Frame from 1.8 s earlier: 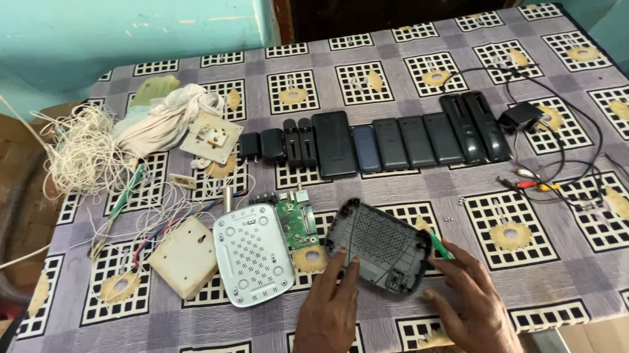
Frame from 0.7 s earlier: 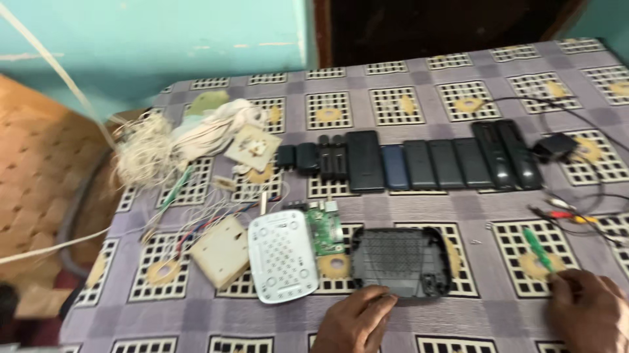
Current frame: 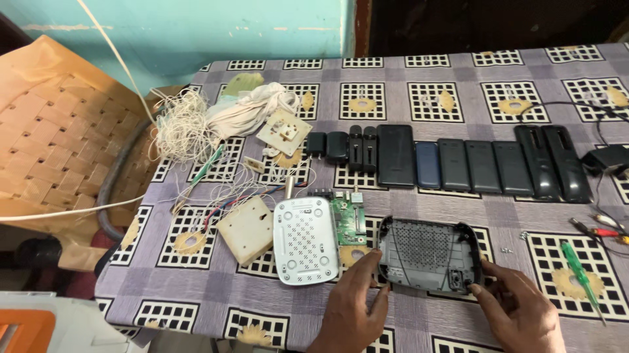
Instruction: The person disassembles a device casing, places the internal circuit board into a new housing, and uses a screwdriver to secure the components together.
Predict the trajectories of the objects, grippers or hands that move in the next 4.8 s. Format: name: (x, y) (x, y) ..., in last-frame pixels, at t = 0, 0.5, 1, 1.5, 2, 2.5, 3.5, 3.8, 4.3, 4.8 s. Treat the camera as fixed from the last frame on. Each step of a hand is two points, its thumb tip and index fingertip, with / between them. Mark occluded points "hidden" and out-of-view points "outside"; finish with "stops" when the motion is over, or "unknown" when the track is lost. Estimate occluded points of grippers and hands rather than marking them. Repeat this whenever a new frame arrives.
white perforated casing base: (306, 240) (306, 240) (300, 240) (281, 234) (244, 220) stops
green circuit board: (346, 219) (346, 219) (346, 219) (346, 219) (346, 219) (346, 219) (333, 216) (340, 227) (350, 224) (431, 229)
left hand: (384, 291)/(375, 254) (285, 253)/(278, 243) (278, 262)/(278, 262) (258, 264)/(260, 258) (221, 249)/(224, 247) (214, 252)/(209, 242) (353, 224)/(366, 225) (353, 226)/(349, 229) (352, 211)/(362, 200) (399, 210)/(396, 204)
right hand: (473, 288)/(486, 263) (482, 280)/(493, 262) (476, 283)/(485, 265) (481, 284)/(489, 266) (482, 287)/(489, 268) (482, 288)/(491, 268) (480, 288)/(490, 269) (481, 289)/(489, 271) (483, 291)/(490, 274) (473, 274)/(475, 242)

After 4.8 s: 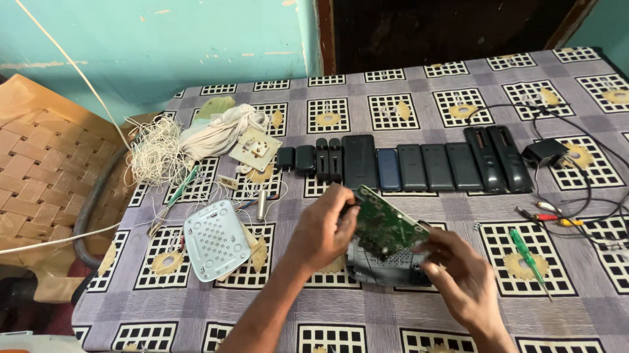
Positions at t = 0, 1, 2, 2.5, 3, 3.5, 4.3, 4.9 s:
black plastic casing cover: (389, 263) (389, 263) (389, 263) (345, 235) (334, 222) (334, 220) (309, 201) (309, 201)
white perforated casing base: (216, 240) (218, 235) (291, 251) (332, 316) (372, 298) (409, 283) (374, 271) (373, 272)
green circuit board: (385, 225) (410, 219) (452, 215) (389, 202) (473, 203) (502, 230) (433, 238) (409, 245)
left hand: (356, 209)/(352, 204) (194, 245)/(182, 246) (257, 233)/(265, 223) (315, 281)/(328, 279) (359, 263)/(370, 257) (389, 248)/(399, 237) (373, 237)/(380, 232) (355, 242)/(359, 235)
right hand: (427, 263)/(428, 233) (436, 226)/(437, 219) (479, 233)/(480, 226) (416, 216)/(414, 207) (498, 221)/(500, 209) (526, 250)/(532, 237) (469, 243)/(467, 232) (438, 246)/(436, 231)

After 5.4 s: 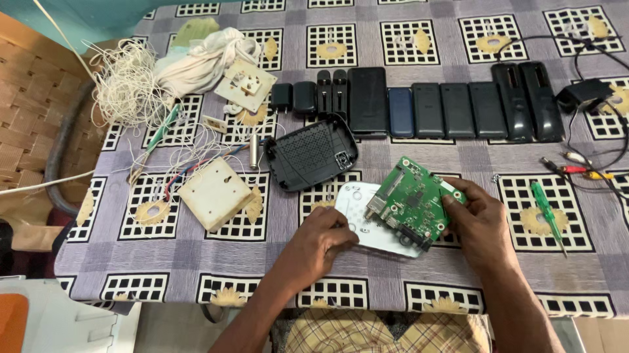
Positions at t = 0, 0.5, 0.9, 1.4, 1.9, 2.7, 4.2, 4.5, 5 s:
white perforated casing base: (377, 222) (392, 221) stops
green circuit board: (414, 202) (404, 196) (402, 195) (397, 202) (393, 207) (397, 210) (391, 210) stops
left hand: (350, 247)/(359, 241) (342, 212)/(352, 202) (346, 214)/(351, 197) (348, 212)/(352, 193) (350, 212)/(352, 193) (351, 214)/(347, 198) (350, 215)/(347, 204) stops
right hand: (446, 199)/(441, 185) (434, 192)/(429, 180) (430, 194)/(430, 181) (424, 205)/(426, 189) (427, 210)/(431, 196) (440, 208)/(435, 199) (429, 204)/(424, 197) (434, 209)/(429, 202) (432, 212)/(428, 205)

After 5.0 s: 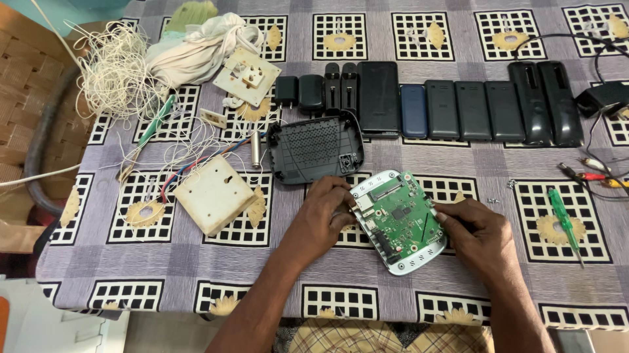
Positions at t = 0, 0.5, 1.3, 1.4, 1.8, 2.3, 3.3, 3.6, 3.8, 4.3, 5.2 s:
left hand: (354, 220)/(351, 209) (347, 214)/(351, 195) (382, 280)/(348, 182) (384, 278)/(348, 182) (382, 275)/(347, 182) (364, 247)/(351, 183) (353, 239)/(357, 193) (358, 245)/(360, 195) (357, 243)/(358, 194) (349, 227)/(360, 198) (362, 245)/(350, 218)
right hand: (442, 216)/(437, 209) (435, 223)/(433, 218) (435, 241)/(439, 222) (435, 239)/(440, 221) (431, 246)/(436, 230) (426, 254)/(431, 230) (435, 244)/(440, 196) (422, 241)/(435, 201) (423, 241)/(433, 200) (425, 240)/(432, 204) (421, 266)/(424, 247)

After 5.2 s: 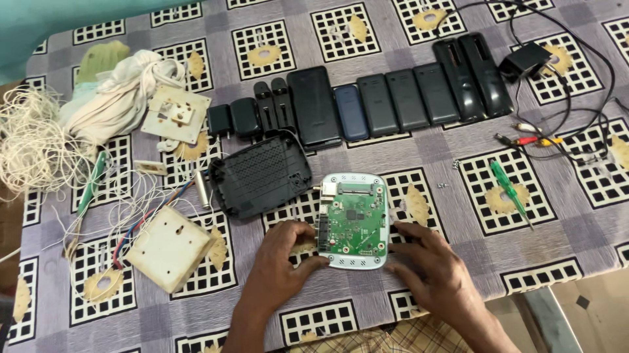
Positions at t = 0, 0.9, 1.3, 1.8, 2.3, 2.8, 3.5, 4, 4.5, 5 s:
left hand: (330, 262)/(313, 236) (332, 259)/(316, 233) (336, 255)/(317, 233) (337, 257)/(316, 233) (336, 257)/(316, 233) (328, 244)/(313, 225) (364, 276)/(361, 252) (353, 281)/(363, 256) (367, 287)/(356, 262) (343, 278)/(334, 257)
right hand: (392, 267)/(391, 247) (388, 269)/(388, 249) (390, 259)/(391, 249) (389, 258)/(391, 247) (389, 259)/(388, 242) (408, 266)/(382, 247) (408, 267)/(381, 245) (408, 229)/(397, 211) (396, 214)/(376, 195) (403, 257)/(400, 234)

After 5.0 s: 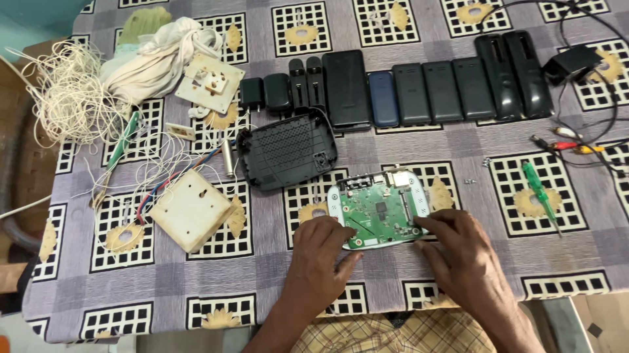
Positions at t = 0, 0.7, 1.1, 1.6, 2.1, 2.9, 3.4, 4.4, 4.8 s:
left hand: (358, 257)/(352, 235) (362, 252)/(352, 233) (360, 250)/(350, 233) (359, 248)/(351, 231) (360, 247)/(349, 232) (359, 247)/(350, 225) stops
right hand: (421, 245)/(421, 221) (425, 227)/(425, 218) (427, 223)/(426, 216) (425, 222)/(425, 212) (423, 220)/(426, 211) (423, 221)/(428, 210) (426, 218)/(426, 210) (434, 211)/(430, 202) (436, 212)/(431, 203)

